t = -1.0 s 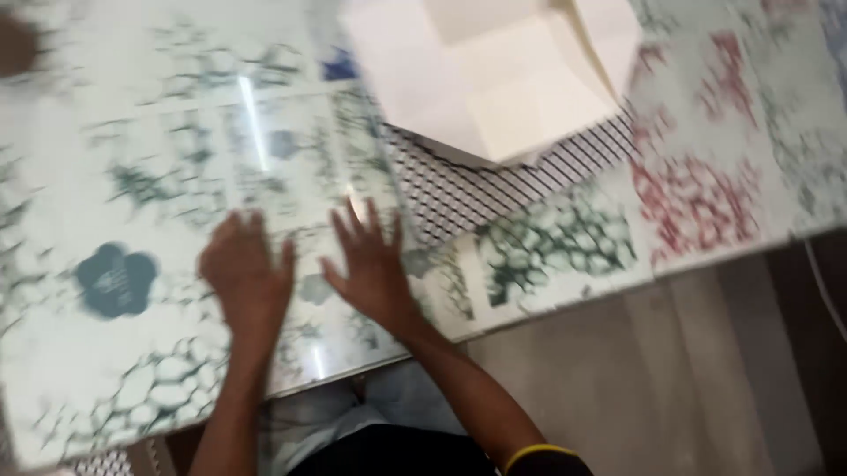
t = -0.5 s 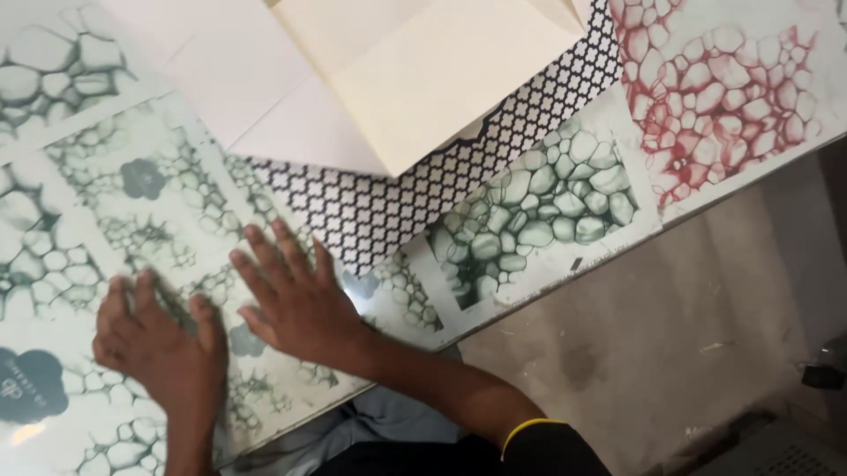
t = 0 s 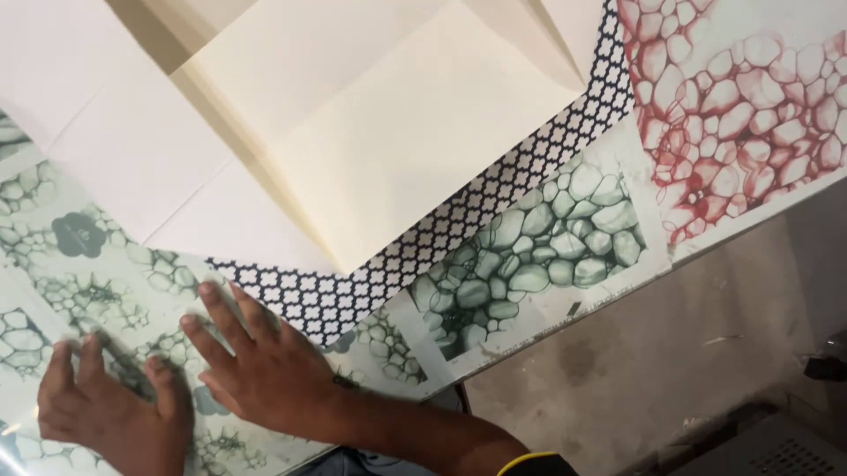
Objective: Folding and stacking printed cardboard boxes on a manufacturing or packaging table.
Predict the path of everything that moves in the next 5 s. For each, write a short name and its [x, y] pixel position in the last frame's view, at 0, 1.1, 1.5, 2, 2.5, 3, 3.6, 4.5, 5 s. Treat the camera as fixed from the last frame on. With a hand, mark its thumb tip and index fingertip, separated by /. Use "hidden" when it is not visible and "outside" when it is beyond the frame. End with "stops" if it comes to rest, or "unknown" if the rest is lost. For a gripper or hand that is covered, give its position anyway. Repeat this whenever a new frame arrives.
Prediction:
left hand: [157, 358]/[96, 345] [160, 351]/[105, 337] [166, 333]/[104, 323] [171, 320]/[109, 307] [155, 351]/[86, 332] [149, 362]/[79, 346] [150, 367]/[78, 348] [145, 344]/[89, 329] [156, 349]/[101, 338]
right hand: [204, 380]/[189, 316] [212, 368]/[194, 305] [211, 367]/[200, 301] [212, 356]/[199, 296] [209, 359]/[198, 301] [207, 365]/[198, 306] [209, 368]/[198, 318] [189, 363]/[176, 302] [199, 379]/[195, 309]

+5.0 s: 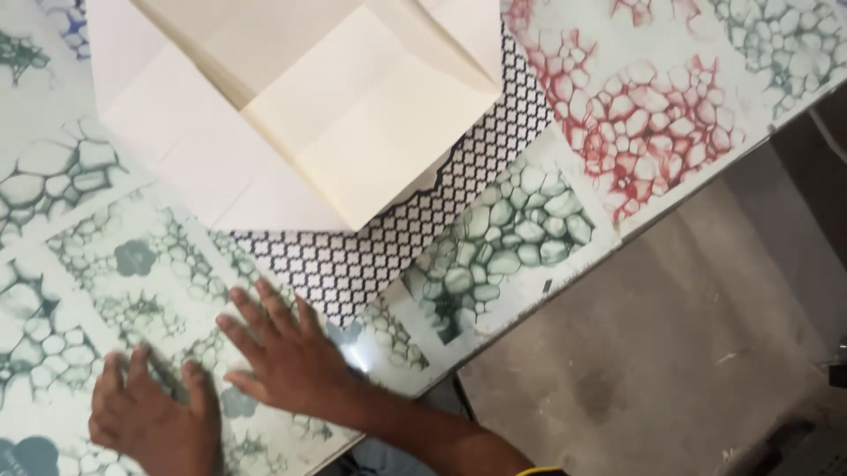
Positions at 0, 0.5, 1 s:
left hand: [191, 364]/[144, 357] [190, 377]/[133, 379] [193, 381]/[143, 378]

